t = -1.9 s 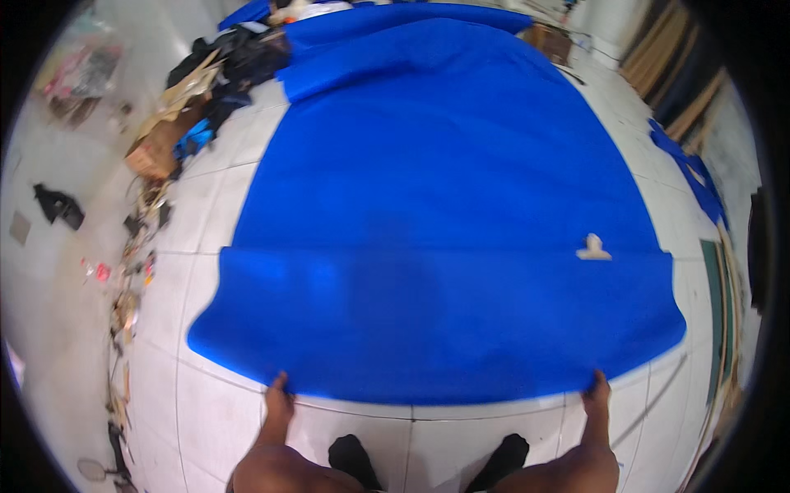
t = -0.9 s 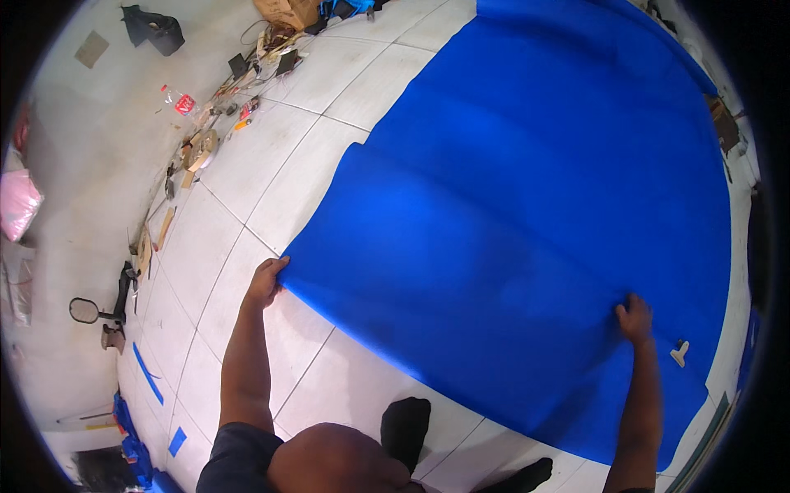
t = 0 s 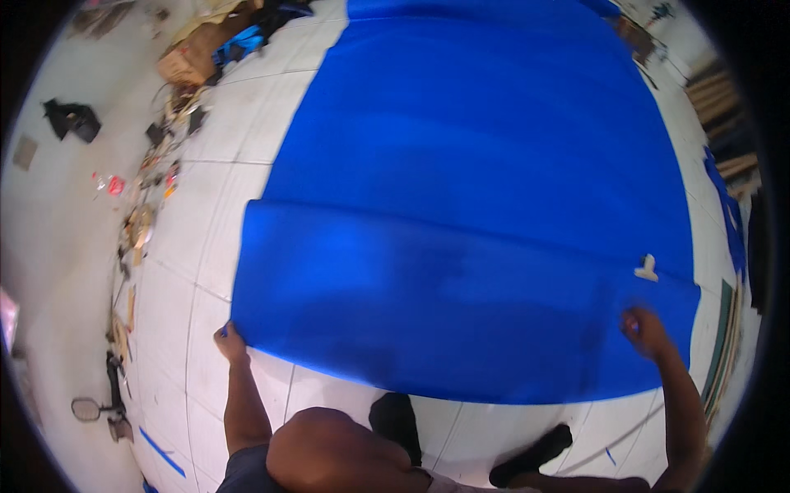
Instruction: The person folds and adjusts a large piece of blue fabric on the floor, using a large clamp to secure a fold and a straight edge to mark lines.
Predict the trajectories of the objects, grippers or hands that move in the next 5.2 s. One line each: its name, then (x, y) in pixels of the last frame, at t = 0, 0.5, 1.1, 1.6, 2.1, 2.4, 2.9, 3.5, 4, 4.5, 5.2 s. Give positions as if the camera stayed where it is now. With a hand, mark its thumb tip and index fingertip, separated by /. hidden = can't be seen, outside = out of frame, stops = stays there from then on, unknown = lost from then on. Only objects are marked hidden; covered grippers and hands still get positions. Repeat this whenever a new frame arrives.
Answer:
large blue fabric sheet: (475, 203) (575, 213) (626, 239) (656, 273) (656, 272) (662, 269) (636, 238) (651, 223) (637, 252) (689, 281) (690, 316)
large metal clamp: (647, 269) (647, 269) (647, 269) (647, 269) (647, 269) (647, 269) (647, 269) (644, 258) (625, 431) (633, 443) (633, 443)
left hand: (229, 320)/(225, 325) (324, 330)/(333, 335) (436, 220)/(427, 200) (581, 242)/(576, 238) (577, 248)/(576, 235) (580, 250)/(581, 239) (592, 267)/(594, 250) (594, 272)/(596, 254) (590, 261)/(590, 244) (664, 291)/(663, 271) (698, 306)/(693, 297)
right hand: (620, 327)/(625, 314) (597, 412)/(584, 415) (662, 384)/(652, 393) (677, 383)/(678, 393) (677, 388)/(671, 396) (676, 388)/(673, 397) (661, 298)/(673, 288) (682, 257)/(677, 263) (635, 424)/(633, 432) (680, 391)/(675, 397) (676, 392)/(675, 397)

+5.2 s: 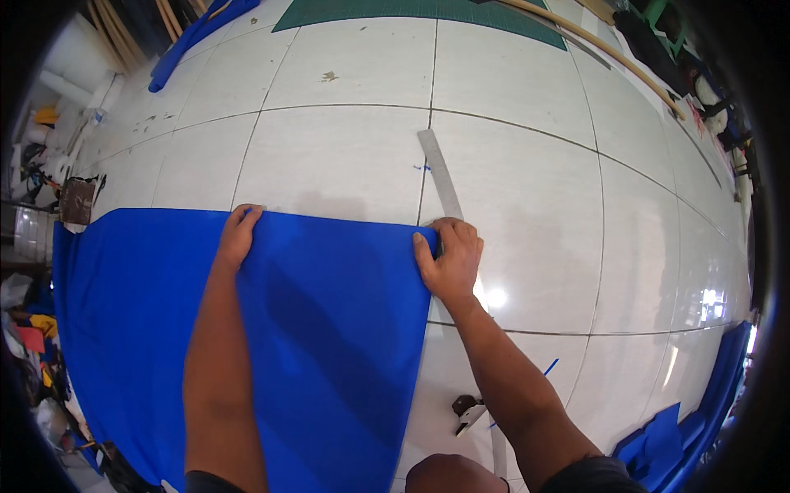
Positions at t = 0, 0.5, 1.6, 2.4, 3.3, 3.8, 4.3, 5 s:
large blue fabric sheet: (253, 327) (257, 327) (267, 422) outside outside (273, 415) (242, 434) (272, 415)
large metal clamp: (468, 413) (468, 413) (468, 413) (468, 413) (468, 413) (468, 413) (485, 383) (450, 465)
left hand: (258, 209)/(255, 208) (256, 206)/(252, 212) outside outside outside outside outside outside
right hand: (419, 239)/(433, 231) (423, 237)/(433, 231) (381, 224)/(377, 202) (276, 475)/(269, 465) outside/(274, 489) (486, 417)/(454, 399) (509, 368)/(486, 351) (484, 424)/(493, 401)

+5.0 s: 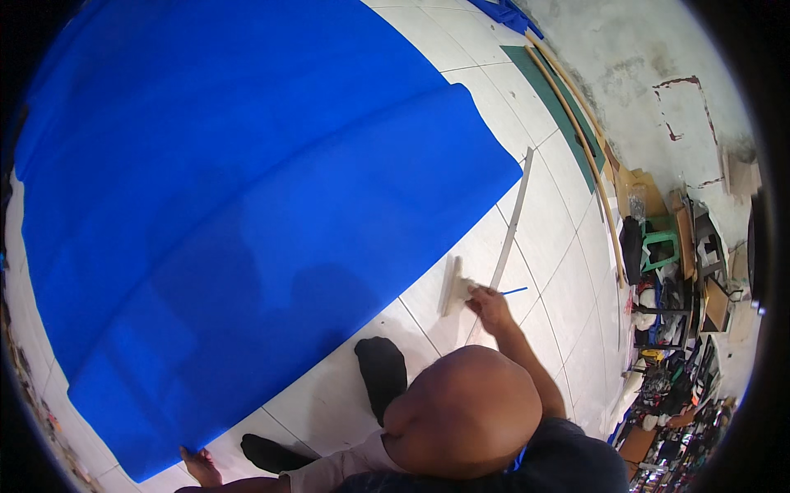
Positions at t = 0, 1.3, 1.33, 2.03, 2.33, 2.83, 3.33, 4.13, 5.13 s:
large blue fabric sheet: (235, 191) (175, 239) (171, 245) (159, 150) (180, 134) (158, 142) (141, 229) (206, 169) (322, 139)
large metal clamp: (458, 287) (497, 253) (504, 245) (338, 143) stops
left hand: (178, 445)/(188, 443) (158, 492)/(155, 482) outside/(148, 486) (153, 355)/(128, 351) (155, 354)/(135, 351) (118, 379)/(126, 380) (146, 440)/(149, 432) (105, 447)/(102, 455) (237, 194)/(236, 192)
right hand: (472, 287)/(473, 284) (515, 213)/(501, 209) (519, 205)/(505, 202) (323, 240)/(332, 209) (309, 220)/(318, 194) (367, 185)/(362, 195) (439, 235)/(435, 242) (421, 264)/(417, 280) (513, 193)/(518, 196)

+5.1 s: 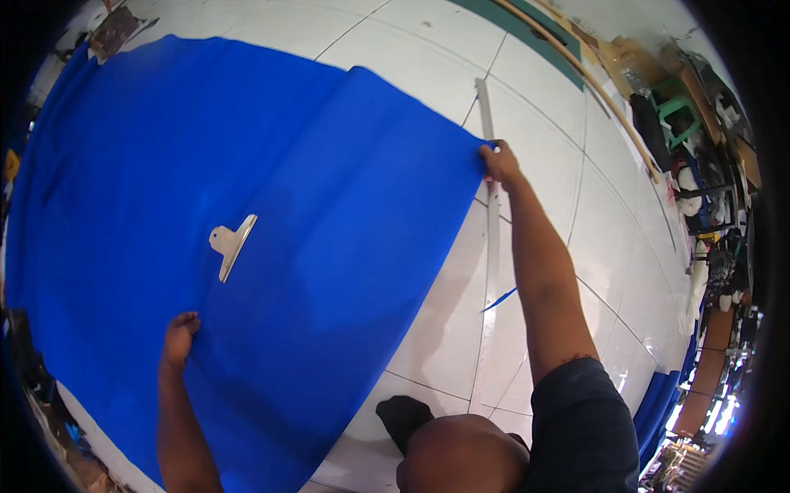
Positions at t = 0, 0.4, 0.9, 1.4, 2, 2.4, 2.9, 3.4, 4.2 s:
large blue fabric sheet: (228, 228) (214, 221) (191, 213) (181, 235) (151, 249) (154, 246) (209, 311) (194, 324) (153, 334)
large metal clamp: (232, 244) (232, 244) (232, 244) (232, 244) (201, 251) (370, 315) (433, 334) (412, 310) (264, 173)
left hand: (197, 321)/(197, 316) (199, 324)/(197, 322) (203, 327)/(198, 324) (213, 332)/(201, 323) (223, 324)/(207, 316) (213, 324)/(200, 315) outside outside outside
right hand: (479, 148)/(488, 144) (477, 150)/(486, 154) (476, 151)/(491, 150) (230, 252)/(223, 221) (192, 211)/(202, 215) (366, 306)/(392, 290) (451, 336)/(449, 340) (431, 305)/(438, 303) (290, 109)/(297, 140)

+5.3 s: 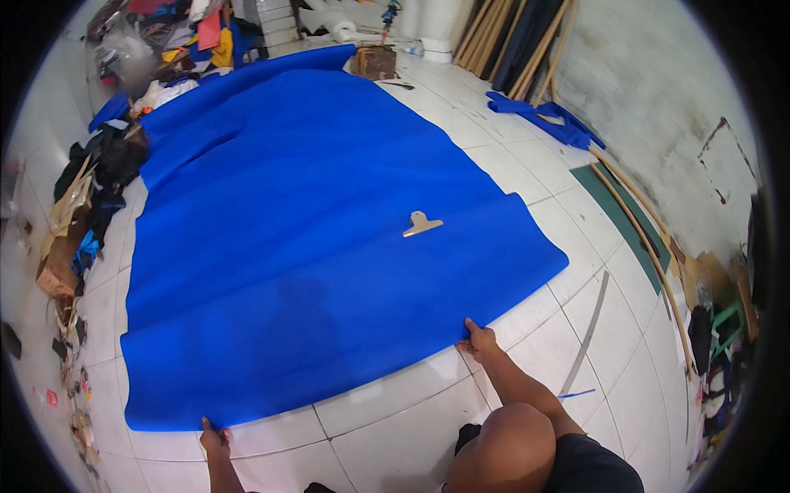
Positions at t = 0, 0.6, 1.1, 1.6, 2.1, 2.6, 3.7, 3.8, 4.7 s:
large blue fabric sheet: (321, 234) (265, 293) (258, 301) (256, 330) (280, 300) (324, 273) (403, 244) (404, 243) (347, 249)
large metal clamp: (421, 224) (421, 224) (421, 224) (421, 224) (421, 224) (421, 224) (421, 224) (421, 224) (433, 264)
left hand: (200, 414)/(214, 421) (192, 469)/(200, 467) (163, 472)/(171, 476) outside (157, 482)/outside (213, 481)/(218, 477) (306, 315)/(301, 305) (305, 318)/(301, 306) (340, 326)/(322, 305)
right hand: (466, 317)/(465, 329) (507, 321)/(523, 307) (345, 294)/(346, 274) (353, 292)/(359, 291) (457, 329)/(468, 318) (491, 338)/(487, 345) (573, 285)/(577, 287) (572, 288)/(576, 294) (414, 255)/(421, 253)

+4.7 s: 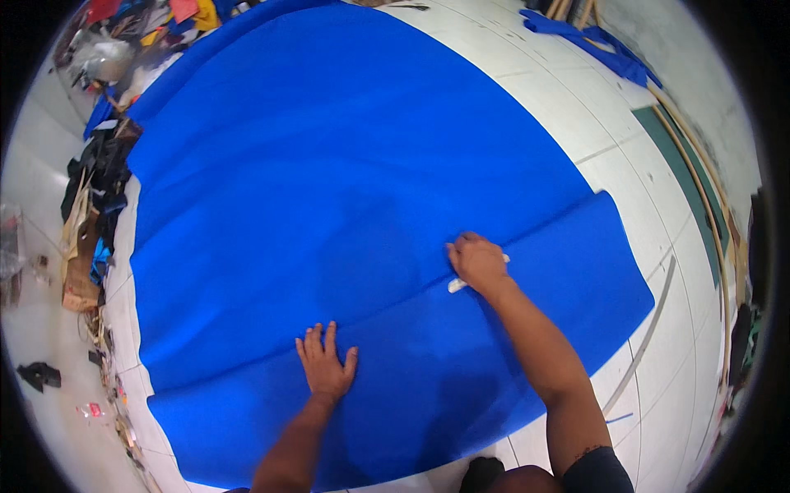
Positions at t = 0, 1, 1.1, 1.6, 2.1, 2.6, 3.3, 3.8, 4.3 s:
large blue fabric sheet: (358, 246) (344, 330) (344, 330) (334, 331) (329, 297) (303, 281) (309, 227) (315, 222) (272, 213)
large metal clamp: (469, 274) (528, 438) (532, 433) (523, 412) (536, 404) (565, 243) (391, 188) stops
left hand: (353, 350)/(330, 325) (224, 437)/(219, 426) (222, 448)/(215, 440) (235, 479)/(241, 475) (233, 486)/(235, 482) (124, 425)/(134, 421) (243, 404)/(226, 391) (250, 402)/(233, 385) (208, 414)/(215, 421)
right hand: (445, 253)/(457, 245) (548, 430)/(534, 434) (552, 433)/(539, 434) (532, 423)/(526, 424) (569, 380)/(563, 378) (608, 245)/(592, 239) (411, 328)/(419, 305) (415, 326)/(427, 294) (490, 292)/(486, 293)

